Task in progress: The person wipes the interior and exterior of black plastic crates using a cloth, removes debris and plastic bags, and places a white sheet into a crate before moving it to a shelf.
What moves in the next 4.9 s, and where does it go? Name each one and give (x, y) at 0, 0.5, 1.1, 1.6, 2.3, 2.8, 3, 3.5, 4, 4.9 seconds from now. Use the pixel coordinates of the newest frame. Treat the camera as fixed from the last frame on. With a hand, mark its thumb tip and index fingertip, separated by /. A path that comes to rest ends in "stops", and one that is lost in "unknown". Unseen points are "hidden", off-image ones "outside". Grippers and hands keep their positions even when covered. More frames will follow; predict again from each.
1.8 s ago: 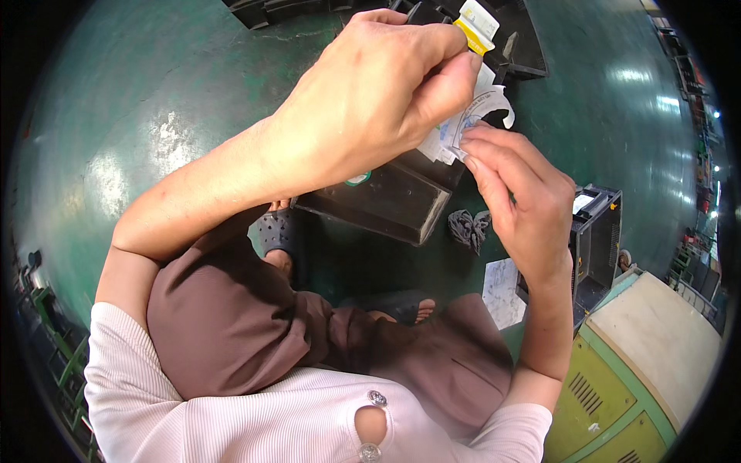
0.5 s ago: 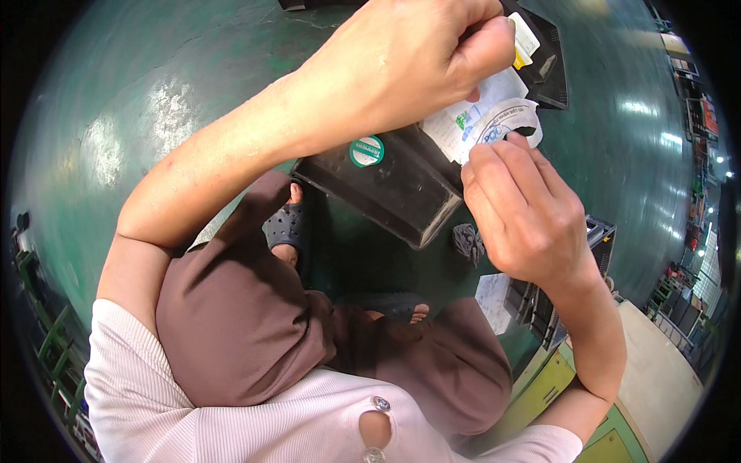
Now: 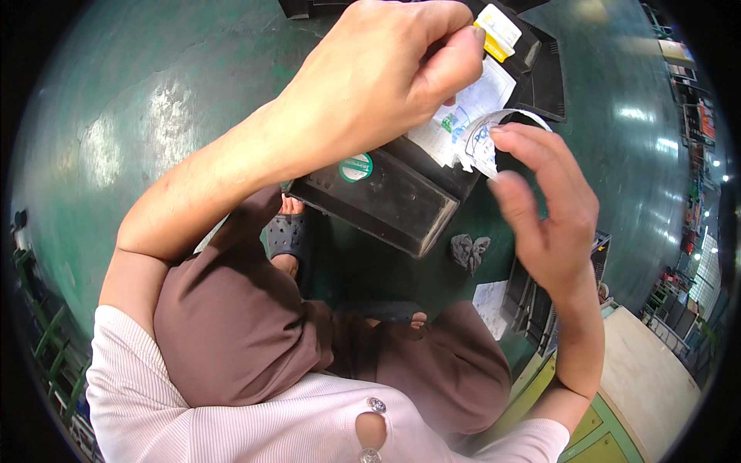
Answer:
black plastic crate with round green sticker: (423, 160) (452, 151) (451, 135) (444, 135) (439, 134) (466, 138) (467, 134) (482, 163) (487, 168) (494, 168)
large torn white paper label: (491, 135) (588, 125) (628, 243) (596, 276) (567, 278) stops
thin torn white label strip: hidden hidden hidden hidden hidden hidden hidden (510, 140) (515, 128) (540, 194)
left hand: (470, 48)/(432, 56) (455, 89)/(476, 73) (443, 51)/(460, 41) (445, 48)/(453, 36) (435, 43)/(433, 44) (435, 87)/(444, 87) (450, 29)/(444, 29) (489, 166)/(480, 113) (493, 175)/(491, 124) (502, 176)/(492, 126)
right hand: (494, 177)/(502, 141) (580, 136)/(581, 128) (632, 247)/(630, 247) (593, 281)/(596, 283) (570, 270)/(561, 265) (611, 288)/(600, 260) (550, 228)/(536, 182) (509, 223)/(514, 182) (516, 134)/(528, 121) (566, 205)/(571, 207)

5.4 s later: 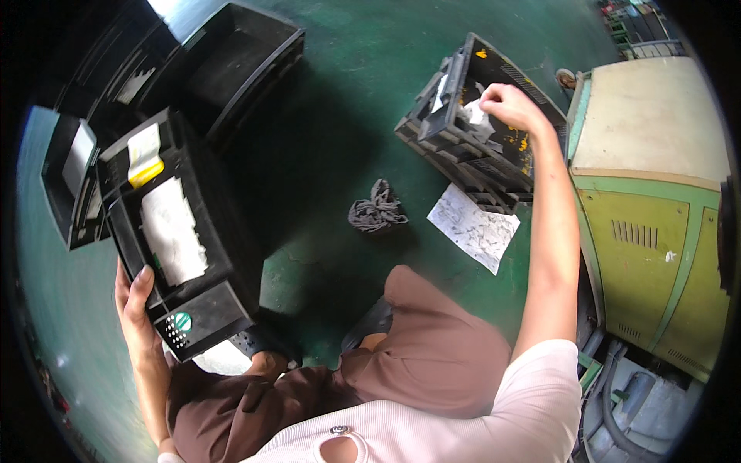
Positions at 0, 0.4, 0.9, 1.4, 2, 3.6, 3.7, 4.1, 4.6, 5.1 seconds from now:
black plastic crate with round green sticker: (179, 237) (231, 205) (287, 160) (269, 168) (286, 171) (312, 175) (310, 177) (309, 179) stops
thin torn white label strip: (476, 111) (467, 95) (464, 93) (473, 87) (478, 80) hidden hidden hidden hidden hidden
grey cleaning cloth: (377, 208) (377, 208) (377, 208) (377, 208) (377, 208) hidden (495, 100) (309, 160) (361, 140) (356, 139)
left hand: (144, 267)/(141, 237) (201, 241)/(194, 200) (367, 131)/(335, 122) (348, 128)/(318, 120) (218, 169)/(207, 155) (225, 170)/(212, 174) (226, 165)/(221, 171) (232, 176)/(216, 161) (232, 178)/(222, 164) (232, 173)/(223, 161)
right hand: (484, 106)/(485, 105) (468, 123)/(471, 116) (465, 129)/(465, 102) (478, 113)/(480, 102) (492, 103)/(496, 94) unknown

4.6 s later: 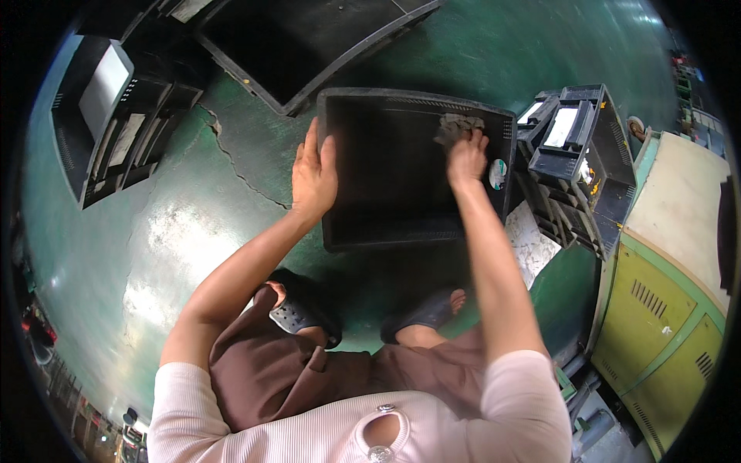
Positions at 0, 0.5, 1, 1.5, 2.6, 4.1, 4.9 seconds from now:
black plastic crate with round green sticker: (411, 168) (414, 167) (411, 168) (413, 167) (419, 170) (425, 178) (428, 182)
grey cleaning cloth: (459, 130) (456, 129) (393, 203) (448, 147) (381, 111) (345, 225) (353, 214)
left hand: (328, 140)/(312, 117) (332, 135)/(315, 115) (332, 136)/(317, 121) (335, 138)/(320, 120) (336, 133)/(320, 116) (353, 130)/(340, 108) (359, 132)/(346, 109)
right hand: (454, 138)/(459, 129) (458, 135)/(456, 129) (395, 214)/(389, 203) (430, 175)/(427, 161) (373, 148)/(368, 137) (358, 237)/(363, 234) (350, 220)/(356, 213)

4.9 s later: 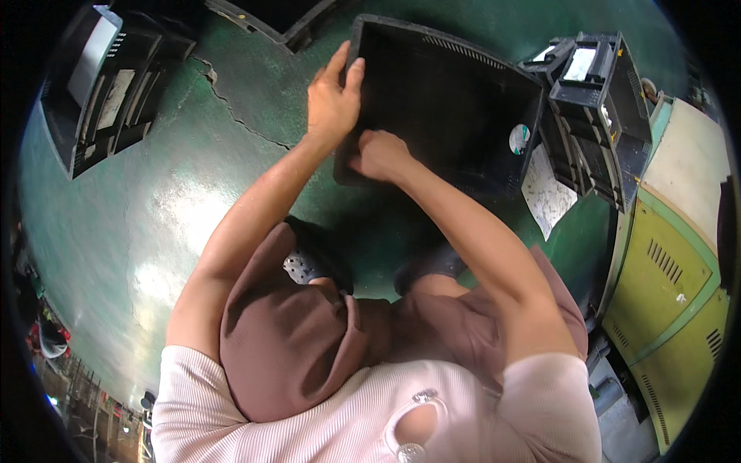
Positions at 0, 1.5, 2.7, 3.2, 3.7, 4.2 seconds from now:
black plastic crate with round green sticker: (440, 112) (438, 111) (421, 145) (421, 150) (454, 147) (515, 110)
grey cleaning cloth: (359, 153) (345, 48) (516, 125) (365, 198) (506, 224) (461, 56)
left hand: (361, 62)/(346, 43) (322, 63)/(350, 63) (341, 85)/(327, 69) (342, 89)/(328, 75) (412, 60)/(399, 27) (617, 75)/(601, 16)
right hand: (356, 159)/(363, 153) (352, 43)/(360, 37) (512, 140)/(519, 137) (351, 216)/(354, 215) (515, 213)/(519, 205) (441, 64)/(439, 41)

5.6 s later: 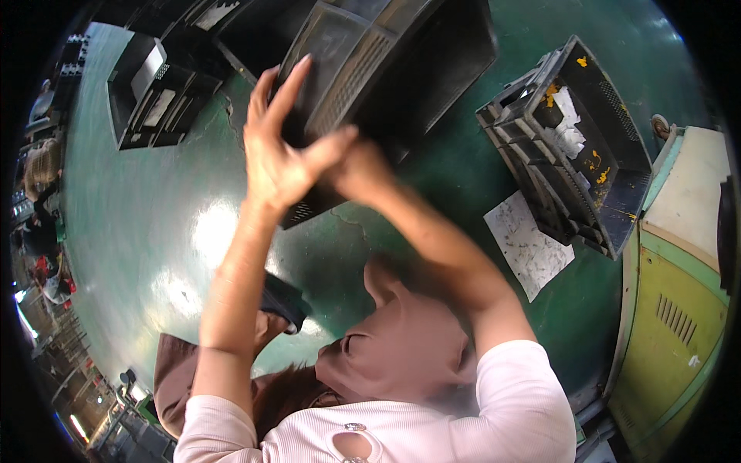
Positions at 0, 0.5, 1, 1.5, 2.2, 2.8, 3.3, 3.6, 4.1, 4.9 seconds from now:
black plastic crate with round green sticker: (376, 93) (349, 110) (356, 112) (354, 115) (399, 152) (356, 131) (371, 134) (367, 135) (359, 134) (388, 164)
grey cleaning cloth: hidden hidden hidden hidden hidden (435, 141) (410, 152) (401, 156) (389, 161) (605, 196)
left hand: (349, 139)/(303, 65) (345, 140)/(328, 85) (344, 140)/(331, 85) (344, 147)/(332, 90) (395, 186)/(395, 128) (358, 117)/(339, 65) (383, 159)/(369, 94) (380, 156)/(360, 90) (351, 119)/(336, 64) (330, 266)/(337, 248)
right hand: (337, 157)/(333, 142) (351, 195)/(345, 184) (364, 194)/(354, 182) (429, 102)/(422, 83) (454, 167)/(455, 160) (449, 103)/(443, 107) (321, 173)/(314, 161) (336, 197)/(331, 183) (360, 209)/(359, 200) unknown

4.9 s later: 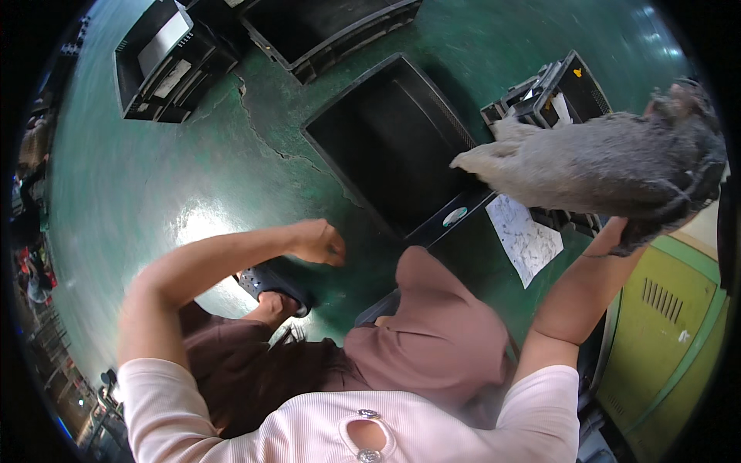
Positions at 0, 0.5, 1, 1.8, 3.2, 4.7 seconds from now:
black plastic crate with round green sticker: (399, 150) (410, 174) (394, 181) (396, 182) (392, 170) (379, 177)
grey cleaning cloth: (602, 162) (426, 190) (459, 165) (432, 198) (395, 175) (416, 198)
left hand: (342, 247)/(347, 231) (331, 166)/(329, 126) (332, 154)/(332, 105) (333, 153)/(335, 105) (335, 128)/(343, 83) (339, 114)/(341, 82)
right hand: (693, 168)/(680, 110) (441, 169)/(446, 163) (464, 165)/(473, 162) (447, 177)/(470, 166) (349, 142)/(352, 125) (363, 221)/(349, 212)

